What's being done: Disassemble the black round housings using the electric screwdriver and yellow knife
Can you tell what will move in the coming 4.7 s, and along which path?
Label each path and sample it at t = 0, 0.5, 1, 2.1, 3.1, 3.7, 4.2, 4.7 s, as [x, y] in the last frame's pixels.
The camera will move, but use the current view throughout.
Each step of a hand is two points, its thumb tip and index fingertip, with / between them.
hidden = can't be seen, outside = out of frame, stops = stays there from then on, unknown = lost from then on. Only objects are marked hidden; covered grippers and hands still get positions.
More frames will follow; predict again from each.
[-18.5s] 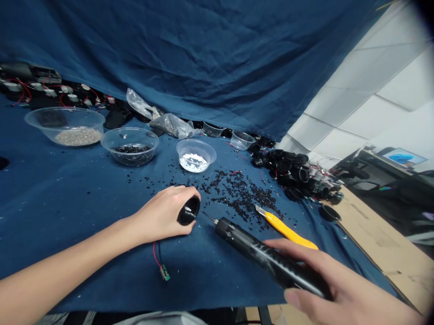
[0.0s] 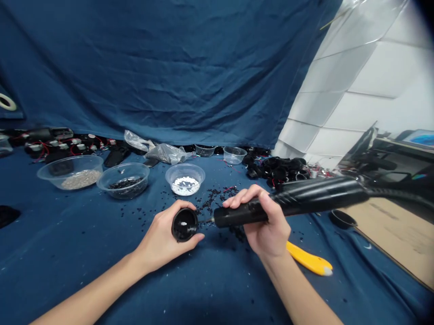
black round housing with wires: [184, 225] [189, 234] [180, 224] [178, 225] [180, 230] [181, 231] [183, 234] [183, 235]
black electric screwdriver: [288, 200] [324, 198] [292, 166] [250, 172] [248, 182] [252, 179] [256, 177] [257, 175]
left hand: [202, 234]/[195, 213] [210, 251]/[200, 223] [202, 238]/[191, 215] [199, 235]/[191, 212] [200, 240]/[192, 218] [202, 243]/[194, 217] [204, 250]/[196, 220] [205, 252]/[198, 223]
right hand: [262, 191]/[245, 204] [364, 173]/[321, 158] [282, 128]/[283, 138] [240, 144]/[246, 158] [242, 142]/[246, 156] [246, 141]/[247, 155] [250, 139]/[250, 150] [251, 140]/[252, 150]

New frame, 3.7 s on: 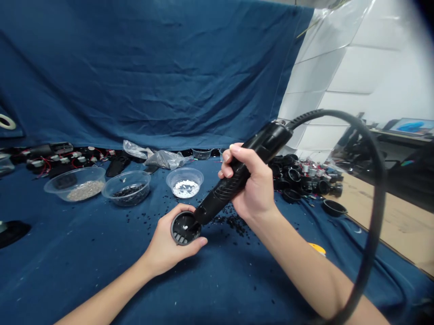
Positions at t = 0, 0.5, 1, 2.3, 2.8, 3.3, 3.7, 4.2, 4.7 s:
black electric screwdriver: [241, 175] [243, 174] [244, 172] [250, 176] [250, 178] [251, 181] [251, 183] [255, 183] [251, 190]
right hand: [232, 145]/[235, 156] [236, 143]/[238, 152] [236, 144]/[239, 152] [231, 152]/[238, 168] [225, 156]/[229, 160] [223, 160]/[234, 166] [221, 169]/[228, 172] [218, 177]/[228, 180] unknown

